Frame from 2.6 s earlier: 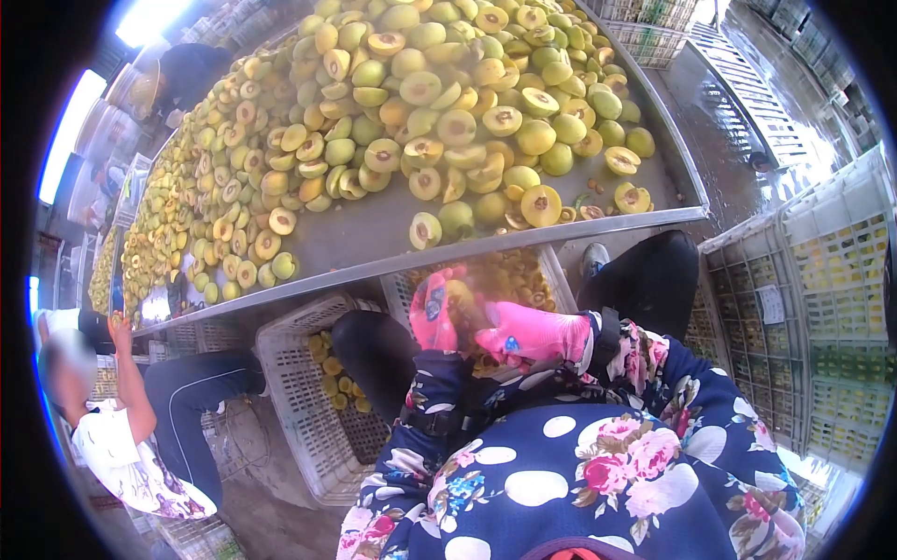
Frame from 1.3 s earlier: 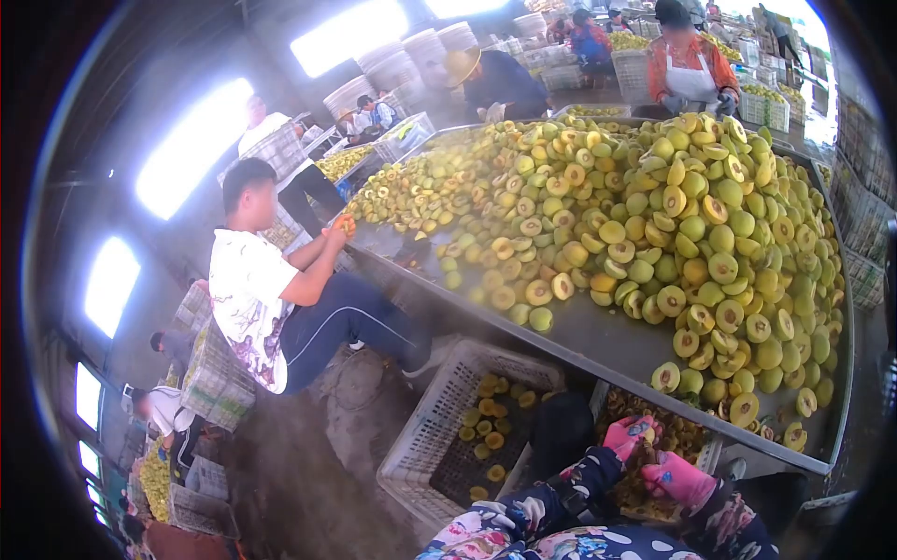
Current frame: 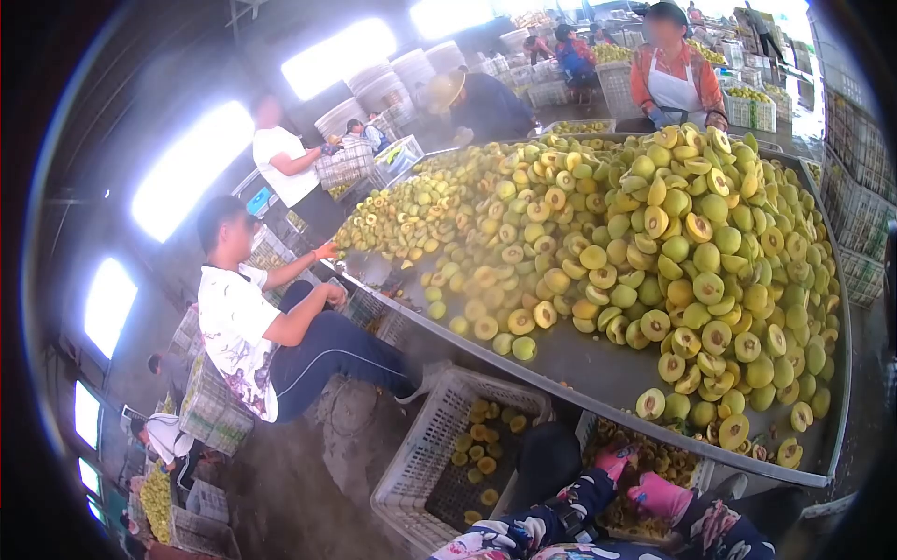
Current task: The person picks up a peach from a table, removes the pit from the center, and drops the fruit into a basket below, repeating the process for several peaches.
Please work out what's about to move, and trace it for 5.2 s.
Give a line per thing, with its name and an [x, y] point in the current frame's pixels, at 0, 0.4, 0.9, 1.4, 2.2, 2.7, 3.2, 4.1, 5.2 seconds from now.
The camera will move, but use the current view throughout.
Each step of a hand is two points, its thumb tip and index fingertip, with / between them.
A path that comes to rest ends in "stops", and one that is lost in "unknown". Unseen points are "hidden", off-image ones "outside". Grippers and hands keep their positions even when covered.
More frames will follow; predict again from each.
yellow-green peach half: [625, 456] [624, 457] [623, 458] [633, 455] [579, 435] hidden hidden hidden hidden
yellow-green peach half: [650, 403] [650, 403] [650, 403] [650, 403] [650, 403] [650, 403] [650, 403] [671, 459] [650, 463]
small pitting knife: hidden hidden hidden [633, 480] [663, 484] [648, 505] [652, 497] [699, 452] [665, 480]
left hand: [632, 447]/[632, 442] [630, 448]/[632, 447] [626, 447]/[628, 445] [634, 443]/[636, 439] [577, 433]/[589, 415] [499, 451]/[492, 451] [525, 387]/[534, 391] [682, 454]/[689, 434] [642, 435]/[658, 435]
right hand: [625, 494]/[632, 499] [625, 496]/[633, 502] [619, 494]/[625, 501] [625, 493]/[641, 500] [656, 500]/[661, 510] [639, 519]/[641, 520] [644, 514]/[648, 518] [683, 458]/[690, 439] [657, 498]/[665, 489]

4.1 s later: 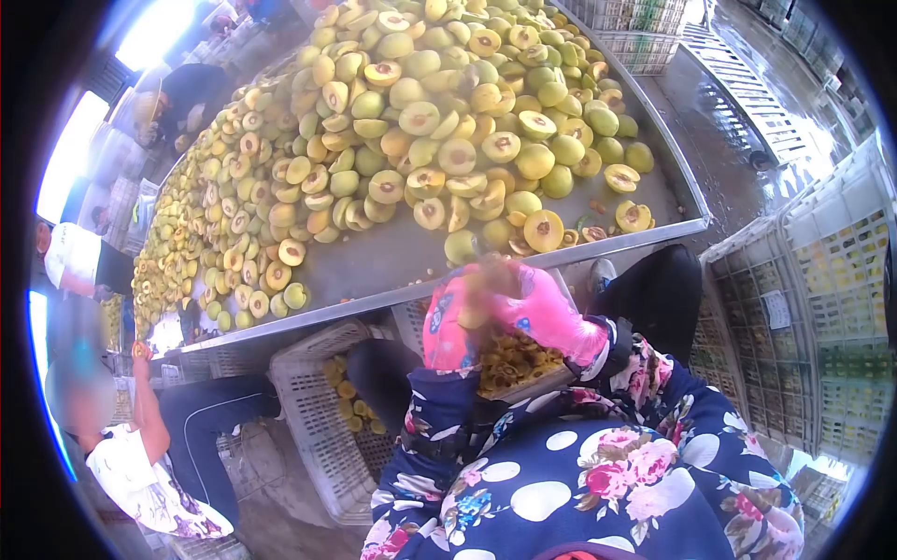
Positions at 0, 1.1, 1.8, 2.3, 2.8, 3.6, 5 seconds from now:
yellow-green peach half: [474, 305] [458, 323] [472, 316] [472, 325] [471, 332] [462, 334] [345, 382]
small pitting knife: [500, 279] [487, 329] [493, 336] hidden hidden hidden [504, 332]
left hand: [483, 293]/[477, 267] [423, 303]/[445, 290] [449, 298]/[459, 293] [455, 306]/[463, 301] [455, 314]/[461, 307] [444, 316]/[451, 312] [313, 372]/[328, 359]
right hand: [483, 297]/[481, 272] [494, 354]/[496, 338] [497, 360]/[499, 343] [497, 362]/[499, 348] [490, 369]/[498, 363] [484, 365]/[486, 356] [506, 350]/[519, 358]

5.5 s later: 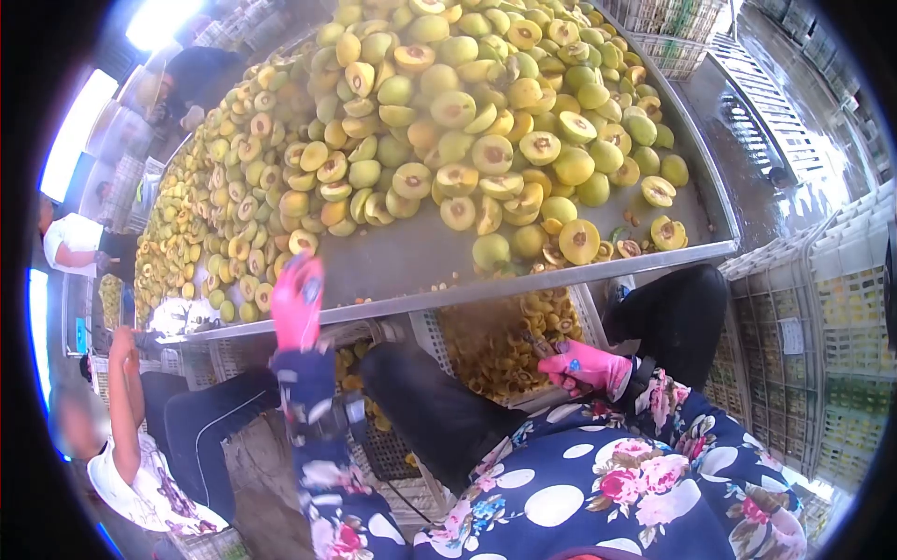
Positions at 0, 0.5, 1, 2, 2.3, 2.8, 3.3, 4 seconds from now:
yellow-green peach half: [412, 181] [413, 203] [463, 310] [522, 331] [522, 337] [521, 347] [517, 346] [509, 345]
small pitting knife: [544, 346] [560, 331] [531, 335] [535, 344] [540, 357] [537, 363] [533, 363] hidden
left hand: [316, 275]/[305, 254] [418, 200]/[406, 184] [426, 291]/[457, 269] [511, 304]/[513, 296] [513, 313]/[514, 305] [516, 323]/[520, 315] [507, 324]/[511, 318] [502, 325]/[506, 319]
right hand: [542, 367]/[558, 376] [557, 347]/[563, 354] [537, 367]/[539, 344] [540, 372]/[534, 352] [542, 384]/[542, 382] [542, 389]/[552, 391] [534, 389]/[548, 396] [525, 383]/[535, 389]

